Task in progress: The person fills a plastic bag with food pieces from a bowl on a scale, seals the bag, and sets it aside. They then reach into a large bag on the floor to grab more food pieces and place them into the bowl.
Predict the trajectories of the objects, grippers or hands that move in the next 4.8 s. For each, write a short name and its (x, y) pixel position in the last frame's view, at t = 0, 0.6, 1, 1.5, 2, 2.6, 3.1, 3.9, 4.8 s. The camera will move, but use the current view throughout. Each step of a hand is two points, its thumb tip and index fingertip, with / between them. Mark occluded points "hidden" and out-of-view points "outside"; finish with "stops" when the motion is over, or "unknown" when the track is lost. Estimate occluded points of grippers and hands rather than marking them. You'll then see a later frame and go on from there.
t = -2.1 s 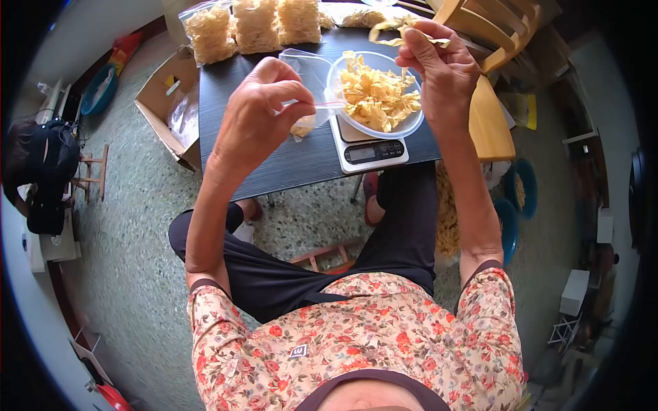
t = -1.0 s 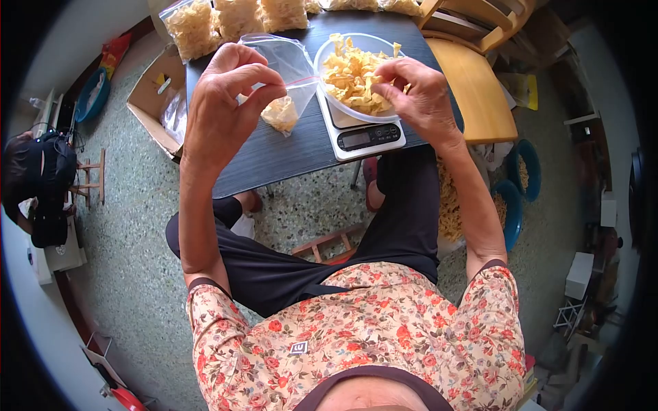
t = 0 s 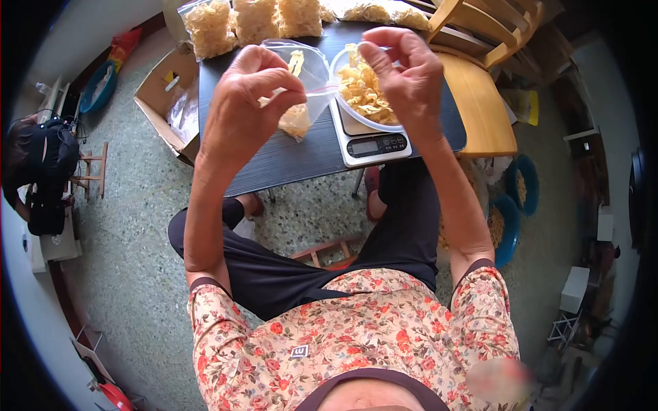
clear plastic zip bag: (303, 87) (316, 86) (319, 85) (319, 84) (306, 88) (314, 86) stops
pinch of dried yellow food strips: hidden (397, 81) (415, 63) (405, 26) hidden hidden hidden hidden hidden
pinch of dried yellow food strips: hidden hidden hidden hidden hidden (413, 94) (414, 87) (418, 43) hidden
left hand: (304, 99)/(303, 88) (311, 97)/(310, 88) (313, 95)/(311, 86) (320, 104)/(320, 94) (307, 97)/(305, 87) (309, 92)/(308, 83) (313, 94)/(311, 87) stops
right hand: (360, 48)/(369, 39) (393, 87)/(396, 73) (420, 63)/(416, 61) (416, 31)/(409, 31) (386, 55)/(384, 53) (421, 98)/(415, 88) (418, 84)/(416, 77) (440, 41)/(433, 30) (400, 78)/(399, 71)

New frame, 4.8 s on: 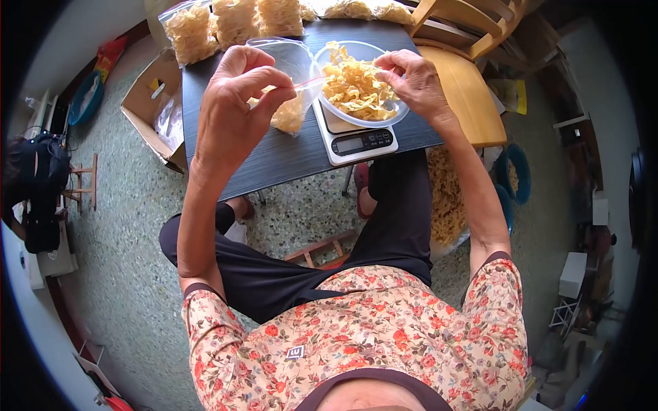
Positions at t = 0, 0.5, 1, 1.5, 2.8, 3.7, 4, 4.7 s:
pinch of dried yellow food strips: hidden hidden hidden (368, 73) (375, 30) hidden hidden hidden
pinch of dried yellow food strips: hidden hidden hidden hidden hidden hidden (367, 74) (385, 44)
right hand: (382, 72)/(381, 65) (373, 74)/(375, 68) (364, 51)/(359, 44) (371, 74)/(367, 60) (385, 41)/(385, 34) (365, 79)/(369, 67) (371, 72)/(373, 65) (408, 33)/(405, 31)

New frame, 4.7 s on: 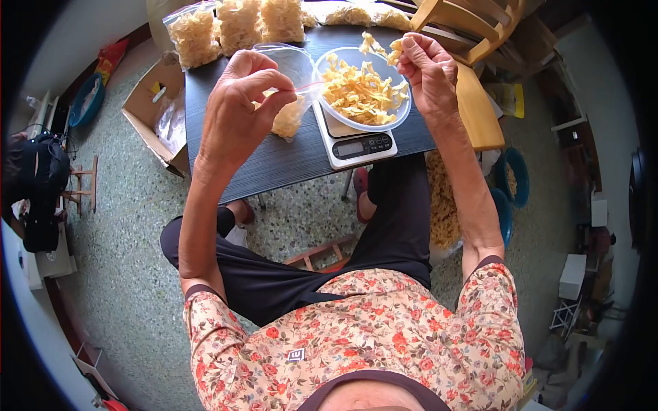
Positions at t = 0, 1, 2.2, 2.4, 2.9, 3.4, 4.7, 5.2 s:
clear plastic zip bag: hidden (285, 92) (291, 94) (289, 94) (289, 93) (270, 110) (258, 135) (277, 154)
pinch of dried yellow food strips: hidden hidden (397, 66) (392, 62) (366, 43) hidden hidden hidden
right hand: (406, 39)/(404, 37) (393, 66)/(391, 65) (409, 59)/(415, 55) (414, 58)/(417, 54) (391, 33)/(393, 28) (282, 82)/(276, 78) (271, 110)/(269, 104) (280, 112)/(277, 112)

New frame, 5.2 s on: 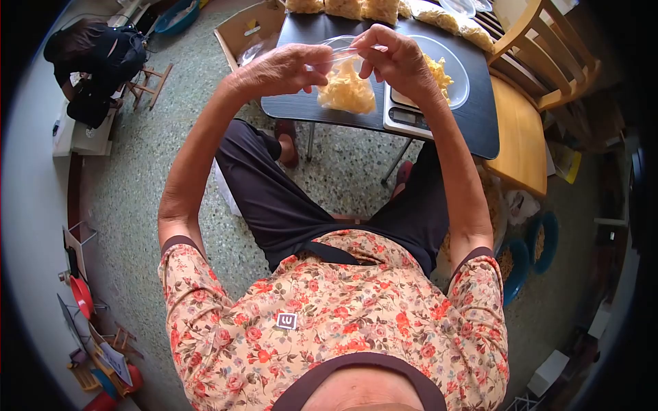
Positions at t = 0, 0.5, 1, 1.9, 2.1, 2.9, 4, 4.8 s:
clear plastic zip bag: (345, 80) (335, 82) (334, 79) (321, 77) (320, 78) (320, 74) (324, 65) (337, 82)
left hand: (323, 92)/(326, 73) (323, 79)/(316, 69) (322, 92)/(330, 66) (314, 86)/(315, 78) (314, 91)/(315, 77) (325, 99)/(328, 76) (330, 103)/(330, 85) (323, 77)/(323, 71)
right hand: (359, 51)/(357, 50) (352, 70)/(355, 68) (349, 67)/(362, 65) (333, 85)/(334, 79) (336, 95)/(330, 87) (332, 68)/(337, 63) (327, 60)/(336, 62) (355, 61)/(357, 53)

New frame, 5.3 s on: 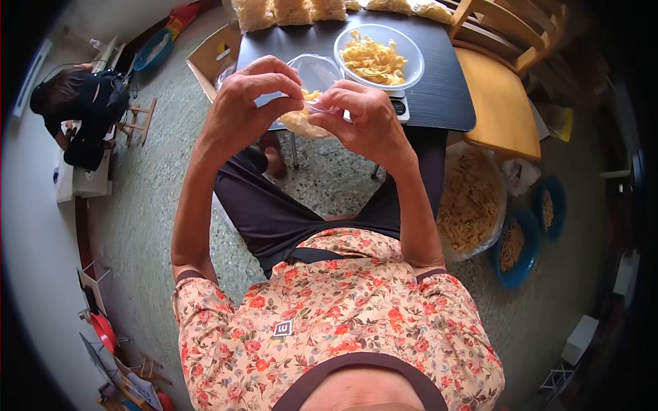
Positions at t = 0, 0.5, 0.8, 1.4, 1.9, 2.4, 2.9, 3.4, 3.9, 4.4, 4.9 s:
clear plastic zip bag: (309, 98) (443, 103) (484, 80) (452, 72) (454, 74) (454, 75) (451, 74) (451, 75) (448, 69) (456, 74) (453, 73)
pinch of dried yellow food strips: hidden hidden hidden hidden hidden hidden (393, 46) (395, 35) (445, 56) hidden hidden
left hand: (299, 105)/(299, 96) (429, 92)/(435, 84) (481, 58)/(483, 56) (443, 56)/(441, 53) (451, 51)/(448, 50) (407, 30)/(406, 27) (388, 46)/(388, 44) (385, 26)/(386, 21) (440, 50)/(435, 41) (404, 52)/(403, 48) (403, 59)/(402, 55)
right hand: (309, 125)/(315, 104) (449, 102)/(459, 94) (492, 70)/(499, 70) (459, 80)/(464, 71) (466, 70)/(470, 65) (457, 78)/(461, 71) (453, 74)/(457, 69) (451, 81)/(456, 75) (440, 86)/(443, 77) (447, 87)/(455, 81) (444, 88)/(452, 83)

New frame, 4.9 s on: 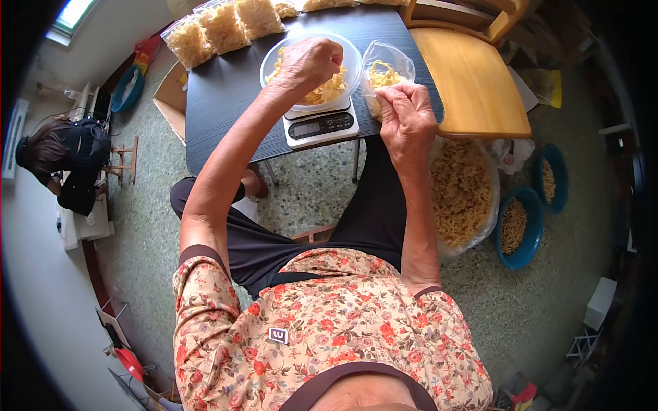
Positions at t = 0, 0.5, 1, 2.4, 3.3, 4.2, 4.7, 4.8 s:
left hand: (336, 69)/(335, 64) (291, 26)/(293, 24) (342, 29)/(340, 25) (269, 23)/(273, 22) (309, 26)/(310, 20) (307, 34)/(308, 32) (371, 60)/(368, 49) (349, 38)/(350, 33)

